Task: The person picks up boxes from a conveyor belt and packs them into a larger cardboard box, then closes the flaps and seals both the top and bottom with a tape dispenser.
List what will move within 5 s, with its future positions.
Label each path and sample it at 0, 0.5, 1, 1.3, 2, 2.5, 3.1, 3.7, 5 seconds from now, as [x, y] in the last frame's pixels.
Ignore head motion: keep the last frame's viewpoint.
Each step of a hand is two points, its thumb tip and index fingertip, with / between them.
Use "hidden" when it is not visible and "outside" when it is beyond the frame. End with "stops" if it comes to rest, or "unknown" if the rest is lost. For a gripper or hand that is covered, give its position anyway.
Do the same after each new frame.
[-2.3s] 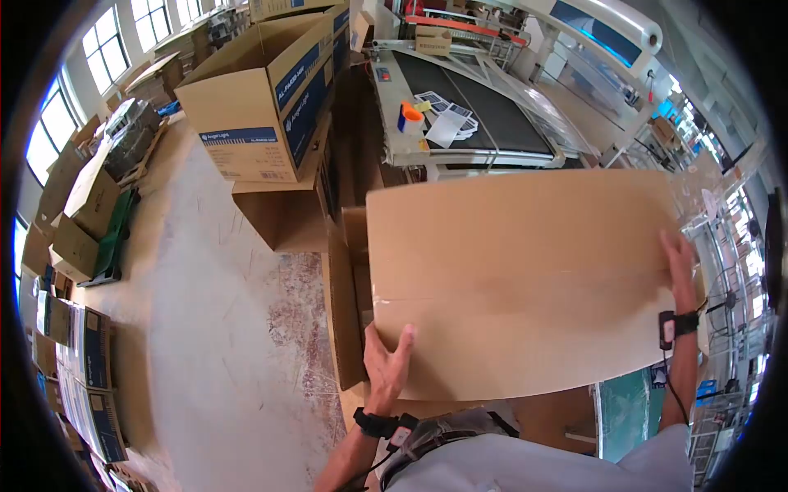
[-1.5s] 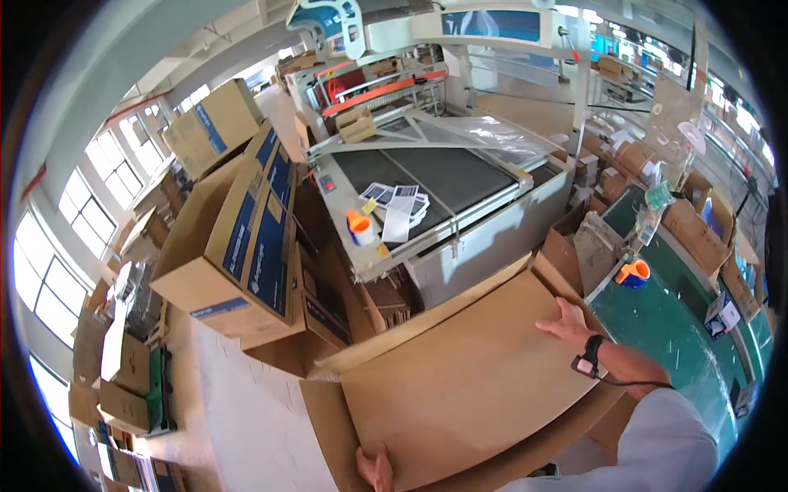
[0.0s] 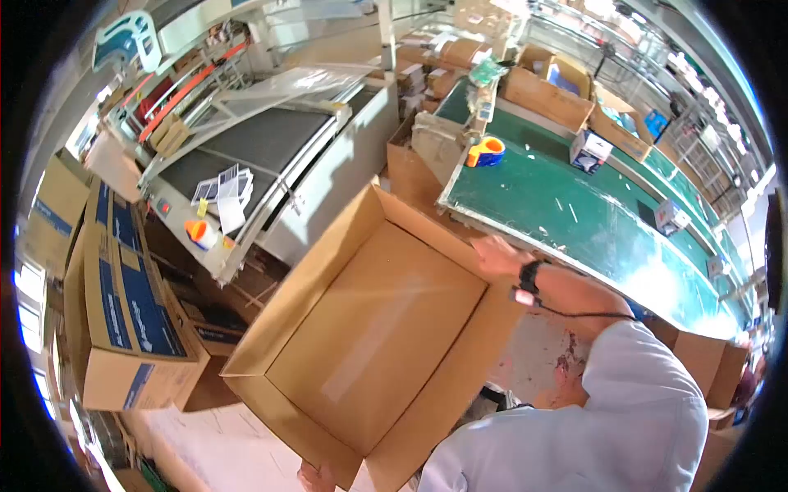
large cardboard box with blue print: [376, 344] [363, 345] [351, 329] [346, 334] [370, 332] [386, 323] [388, 324] [360, 330] [324, 350]
blue and orange tape dispenser: [486, 153] [486, 153] [486, 153] [486, 153] [486, 153] [486, 153] [486, 153] [455, 174] [303, 373]
left hand: [327, 463]/[317, 455] [348, 421]/[327, 386] [330, 402]/[325, 377] [386, 410]/[369, 379] [388, 406]/[373, 378] [376, 360]/[351, 337] [367, 365]/[353, 337] [370, 358]/[353, 331] [290, 378]/[296, 380]
right hand: [480, 260]/[472, 245] [445, 405]/[438, 369] [433, 362]/[415, 343] [413, 326]/[399, 296] [439, 347]/[416, 310] [432, 300]/[415, 275] [457, 185]/[455, 167] [458, 179]/[457, 167] [327, 378]/[294, 368]

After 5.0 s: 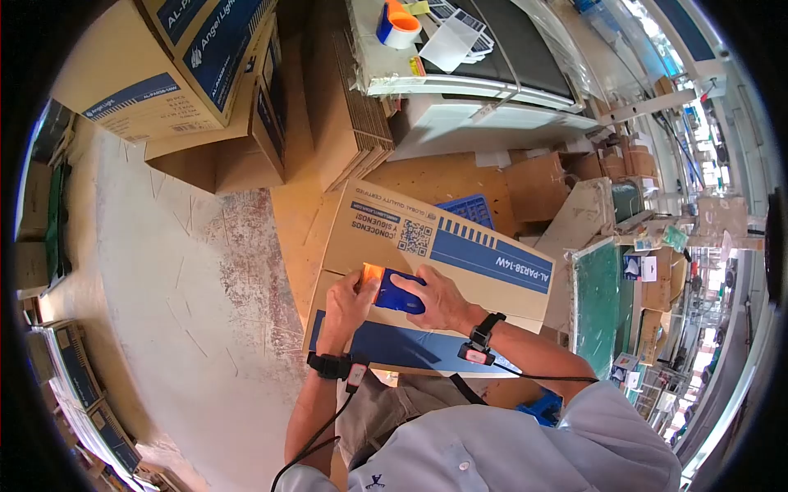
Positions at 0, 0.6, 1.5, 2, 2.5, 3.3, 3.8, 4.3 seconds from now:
large cardboard box with blue print: [431, 285] [431, 285] [432, 284] [440, 292] [469, 298] [513, 306] [536, 318] [536, 318]
blue and orange tape dispenser: [394, 289] [370, 289] [361, 282] [366, 282] [562, 323] [549, 319] [591, 351] [567, 340]
left hand: [374, 281]/[370, 284] [292, 263]/[299, 264] [335, 262]/[328, 256] [313, 242]/[316, 241] [420, 283]/[427, 249] [533, 345]/[539, 324] [571, 317]/[567, 327] [550, 290]/[547, 294]
right hand: [411, 314]/[393, 279] [386, 316]/[370, 276] [371, 308]/[355, 269] [377, 310]/[365, 284] [562, 336]/[558, 319] [550, 332]/[546, 319] [578, 363]/[598, 344] [550, 359]/[572, 337]

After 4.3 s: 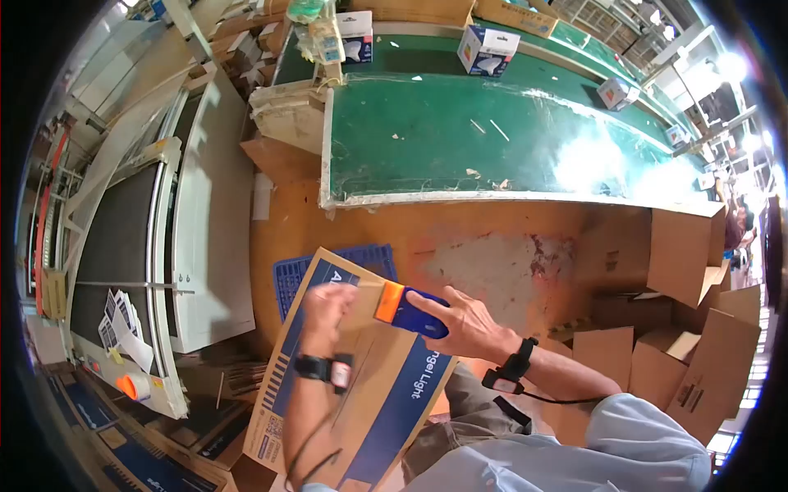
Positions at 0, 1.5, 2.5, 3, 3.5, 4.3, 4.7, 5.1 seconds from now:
large cardboard box with blue print: [351, 381] [364, 364] [360, 373] [347, 380] [347, 380] [347, 380] [348, 388] [353, 386]
blue and orange tape dispenser: [411, 310] [501, 335] [543, 385] [530, 413] [444, 478] outside outside outside
left hand: [345, 291]/[352, 291] [484, 323]/[493, 291] [391, 265]/[353, 264] [478, 373]/[484, 364] [409, 463]/[418, 455] [231, 437]/[232, 436] [240, 442]/[244, 431] [249, 441]/[248, 427]
right hand: [434, 340]/[413, 295] [511, 356]/[500, 324] [547, 401]/[544, 377] [525, 429]/[541, 406] [460, 484]/[444, 477] outside outside outside

